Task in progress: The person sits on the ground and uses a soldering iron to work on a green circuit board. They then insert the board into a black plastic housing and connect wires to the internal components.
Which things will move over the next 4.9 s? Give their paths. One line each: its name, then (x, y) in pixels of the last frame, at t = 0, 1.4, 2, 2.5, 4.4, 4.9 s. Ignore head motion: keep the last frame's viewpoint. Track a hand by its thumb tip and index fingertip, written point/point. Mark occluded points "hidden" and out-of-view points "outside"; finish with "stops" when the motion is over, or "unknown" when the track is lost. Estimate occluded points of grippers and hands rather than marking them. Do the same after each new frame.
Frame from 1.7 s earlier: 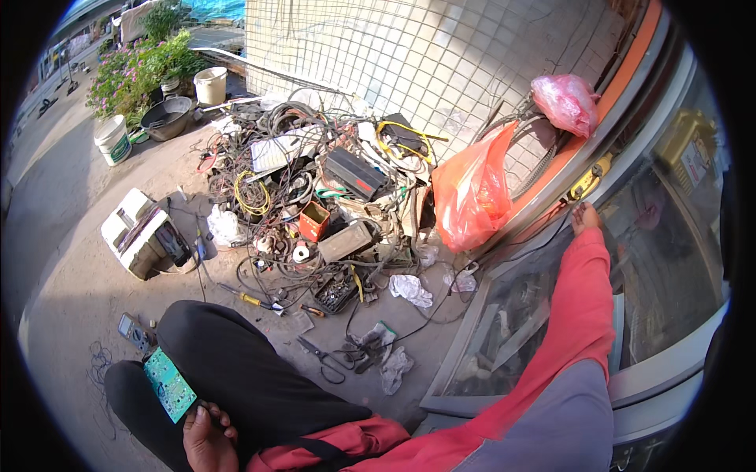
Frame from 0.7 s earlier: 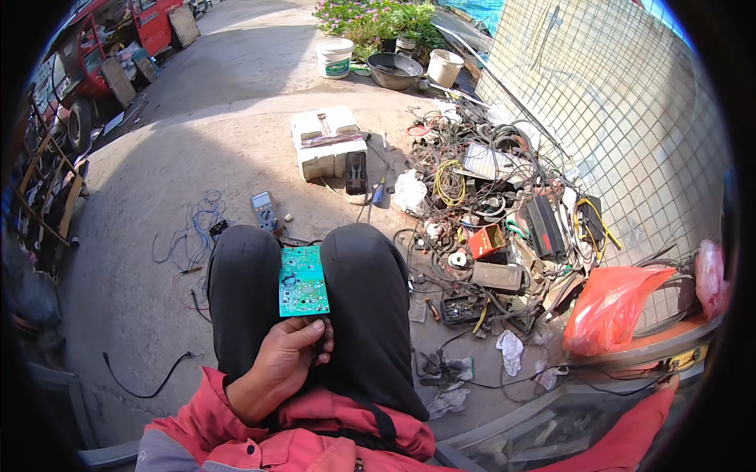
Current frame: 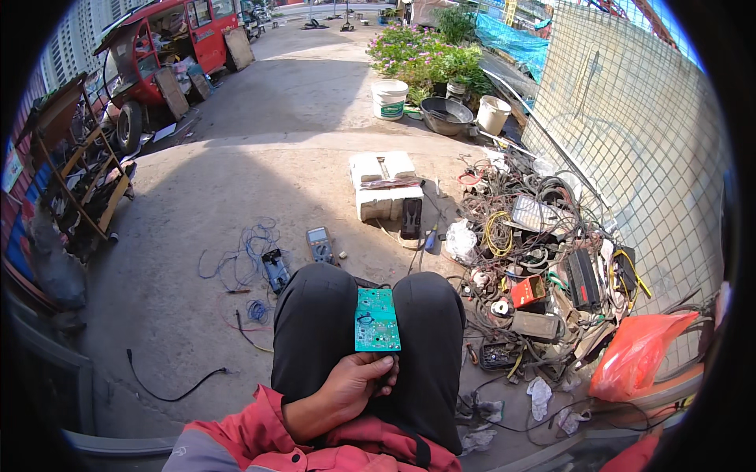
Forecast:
right hand: (657, 426)/(652, 426) (566, 387)/(561, 390) (481, 378)/(485, 376) (474, 379)/(473, 380) (464, 386)/(467, 376) (465, 386)/(469, 377)

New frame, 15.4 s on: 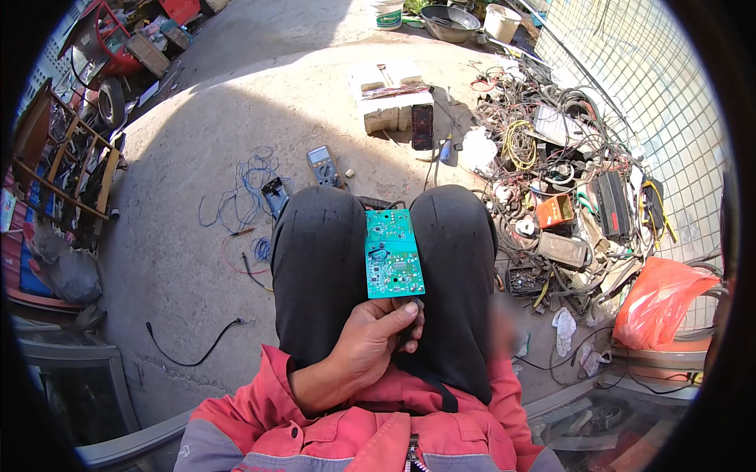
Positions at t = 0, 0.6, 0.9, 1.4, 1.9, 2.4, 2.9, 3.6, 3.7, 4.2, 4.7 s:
green circuit board: (393, 254) (390, 253) (386, 252) (381, 250) (380, 252) (375, 251) (352, 238) (324, 217) (320, 214) (301, 182) (293, 152)
black plastic housing: (378, 204) (378, 204) (378, 204) (378, 204) (378, 204) (378, 204) (378, 204) (357, 216) (353, 218) (336, 229) (325, 198)
left hand: (414, 305)/(420, 311) (409, 302)/(414, 310) (404, 299)/(410, 308) (397, 296)/(404, 305) (384, 289)/(392, 302) (376, 288)/(383, 300) (352, 276)/(360, 290) (315, 263)/(326, 273) (311, 261)/(322, 272) (283, 227)/(300, 243) (270, 199)/(288, 212)
right hand: (491, 316)/(493, 304) (490, 314)/(495, 304) (484, 319)/(485, 313) (490, 312)/(491, 304) (522, 284)/(517, 284) (555, 261)/(545, 265) (467, 262)/(457, 262) (398, 257)/(401, 238) (400, 254)/(402, 235) (429, 225)/(429, 208) (380, 230)/(390, 206)

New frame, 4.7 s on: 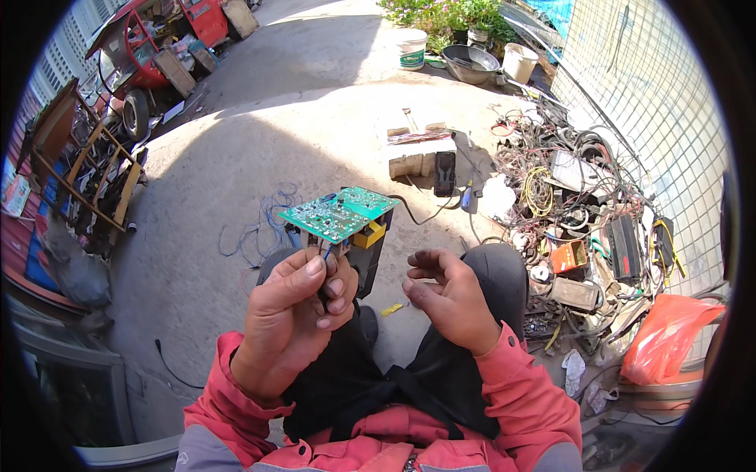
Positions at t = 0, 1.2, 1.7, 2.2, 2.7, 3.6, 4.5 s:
green circuit board: (340, 216) (366, 255) (359, 290) (386, 299) (389, 300) (388, 291) (386, 274)
black plastic housing: (366, 260) (389, 289) (409, 273) (417, 271) (418, 270) (426, 271) (437, 263)
left hand: (317, 260)/(332, 272) (310, 300)/(321, 317) (293, 324)/(299, 331) (332, 351)/(334, 347) (348, 352)/(341, 341) (350, 326)/(340, 287) (352, 310)/(355, 339)
right hand: (408, 283)/(417, 259) (394, 271)/(379, 263) (423, 257)/(392, 259) (437, 257)/(406, 267) (437, 256)/(407, 265) (447, 255)/(414, 264) (465, 248)/(433, 254)

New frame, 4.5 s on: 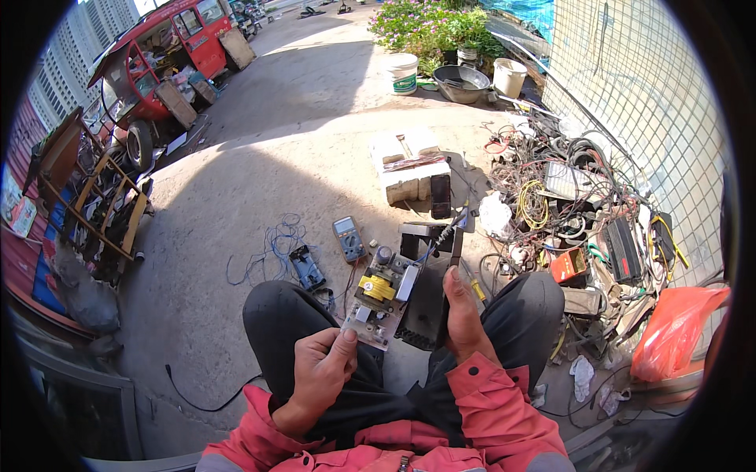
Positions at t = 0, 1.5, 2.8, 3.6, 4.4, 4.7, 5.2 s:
green circuit board: (382, 296) (403, 305) (368, 294) (365, 278) (328, 153) (329, 163) (323, 172)
black plastic housing: (428, 283) (431, 284) (386, 264) (354, 248) (310, 144) (313, 156) (311, 170)
left hand: (351, 330)/(355, 357) (378, 345)/(386, 354) (338, 260)/(377, 261) (321, 246)/(374, 239) (278, 142)/(320, 129) (285, 159)/(326, 141) (281, 175)/(321, 157)
right hand: (453, 268)/(424, 276) (461, 265)/(414, 263) (412, 235)/(414, 272) (355, 296)/(382, 265) (318, 167)/(336, 140) (321, 177)/(339, 149) (316, 190)/(343, 162)

